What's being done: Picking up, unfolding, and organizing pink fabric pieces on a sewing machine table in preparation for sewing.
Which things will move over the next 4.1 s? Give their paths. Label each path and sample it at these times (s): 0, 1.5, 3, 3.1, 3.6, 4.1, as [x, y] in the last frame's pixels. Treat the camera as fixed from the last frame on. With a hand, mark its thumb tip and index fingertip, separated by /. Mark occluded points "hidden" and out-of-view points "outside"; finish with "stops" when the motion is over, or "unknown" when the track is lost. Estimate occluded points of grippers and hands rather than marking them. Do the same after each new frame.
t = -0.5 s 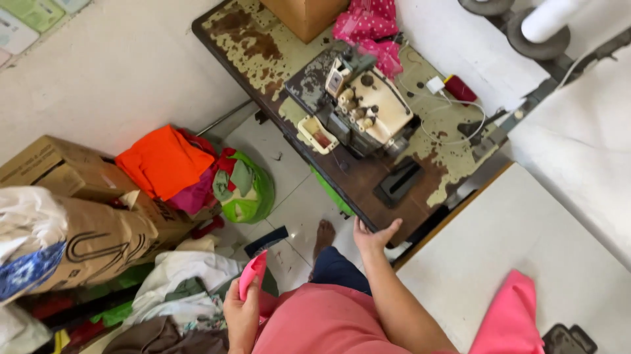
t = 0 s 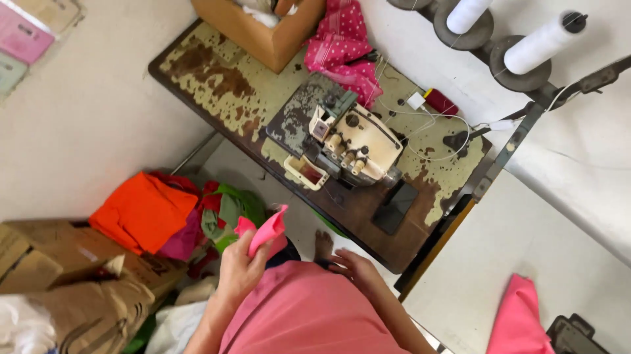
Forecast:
plain pink fabric piece: [264, 232] [266, 123] [265, 146] [265, 145] [266, 139] [270, 140]
left hand: [267, 241]/[255, 253] [290, 122]/[299, 106] [285, 156]/[297, 139] [285, 155]/[296, 139] [279, 138]/[287, 120] [265, 139]/[266, 136]
right hand: [341, 249]/[332, 249] [259, 148]/[260, 150] [257, 188]/[253, 192] [256, 186]/[252, 191] [258, 180]/[255, 186] [257, 170]/[254, 175]

